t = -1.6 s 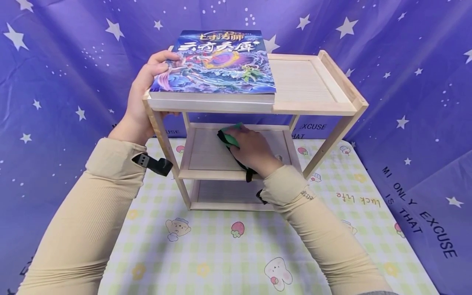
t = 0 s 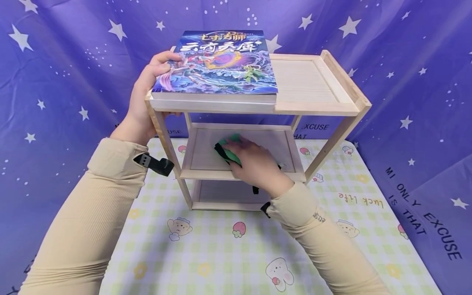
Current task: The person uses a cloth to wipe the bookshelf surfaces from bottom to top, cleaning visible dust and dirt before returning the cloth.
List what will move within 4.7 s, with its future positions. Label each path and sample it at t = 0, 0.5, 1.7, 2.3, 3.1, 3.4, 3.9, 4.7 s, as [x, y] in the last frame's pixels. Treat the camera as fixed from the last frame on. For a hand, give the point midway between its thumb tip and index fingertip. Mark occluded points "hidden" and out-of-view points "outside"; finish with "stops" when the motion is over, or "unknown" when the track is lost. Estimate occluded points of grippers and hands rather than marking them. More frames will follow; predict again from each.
green cloth with black trim: [233, 152] [239, 158] [249, 167] [246, 167] [249, 169] [256, 170] [269, 171] [279, 172]
right hand: [232, 153] [232, 158] [245, 177] [245, 169] [245, 174] [253, 174] [267, 172] [279, 174]

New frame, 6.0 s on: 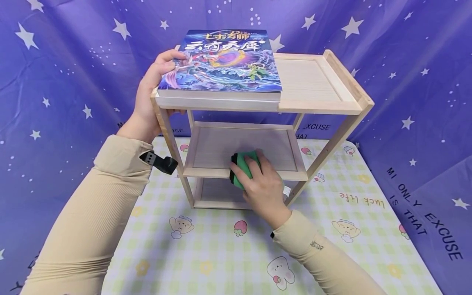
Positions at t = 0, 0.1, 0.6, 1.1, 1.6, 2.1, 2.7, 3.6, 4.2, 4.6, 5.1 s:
green cloth with black trim: [249, 169] [246, 169] [238, 169] [226, 168] [216, 167] [210, 167] [210, 167] [218, 169] [234, 169] [245, 170] [256, 169]
right hand: [246, 170] [243, 170] [232, 169] [218, 169] [208, 167] [202, 166] [203, 169] [215, 171] [233, 173] [244, 173] [256, 175]

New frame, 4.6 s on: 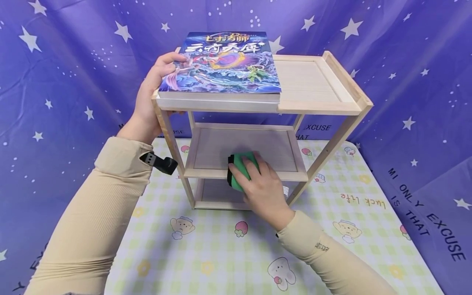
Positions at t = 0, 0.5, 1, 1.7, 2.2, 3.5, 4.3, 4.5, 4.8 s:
green cloth with black trim: [245, 170] [256, 170] [268, 171] [279, 172] [280, 172] [261, 171] [251, 170] [248, 170] [244, 169]
right hand: [245, 174] [256, 175] [268, 175] [279, 175] [279, 174] [258, 172] [247, 171] [243, 172] [239, 171]

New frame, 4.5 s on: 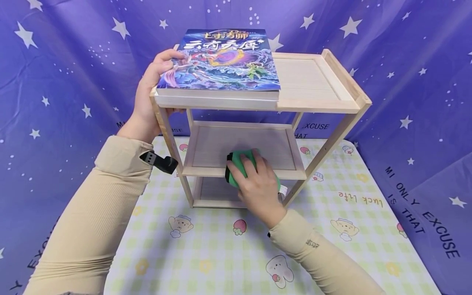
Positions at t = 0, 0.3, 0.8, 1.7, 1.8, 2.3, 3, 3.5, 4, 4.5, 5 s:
green cloth with black trim: [246, 168] [243, 167] [235, 167] [225, 167] [224, 167] [217, 166] [212, 166] [211, 166] [212, 168] [223, 168] [233, 169]
right hand: [242, 170] [238, 169] [230, 169] [217, 167] [216, 167] [209, 167] [203, 166] [202, 166] [208, 171] [221, 171] [232, 172]

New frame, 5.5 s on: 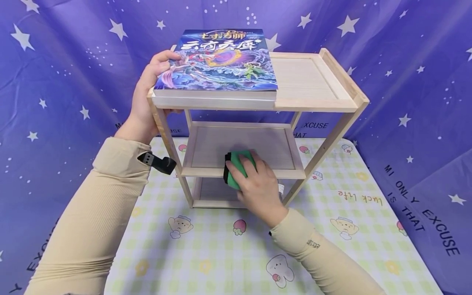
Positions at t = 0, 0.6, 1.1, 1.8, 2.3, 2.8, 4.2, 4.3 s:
green cloth with black trim: [242, 169] [255, 169] [265, 169] [273, 171] [277, 170] [287, 160] [332, 71] [328, 64]
right hand: [241, 172] [254, 172] [264, 172] [272, 176] [279, 171] [287, 161] [325, 57] [318, 49]

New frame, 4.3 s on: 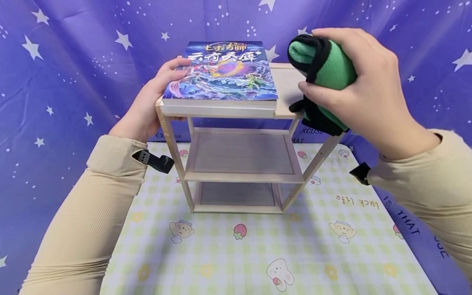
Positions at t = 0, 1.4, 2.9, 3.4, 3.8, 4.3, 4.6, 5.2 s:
green cloth with black trim: [323, 75] [293, 98] [287, 88] [286, 87] [288, 86] [290, 86] [294, 86] [296, 89]
right hand: [314, 62] [282, 76] [278, 64] [280, 63] [285, 60] [287, 65] [288, 67] [290, 70]

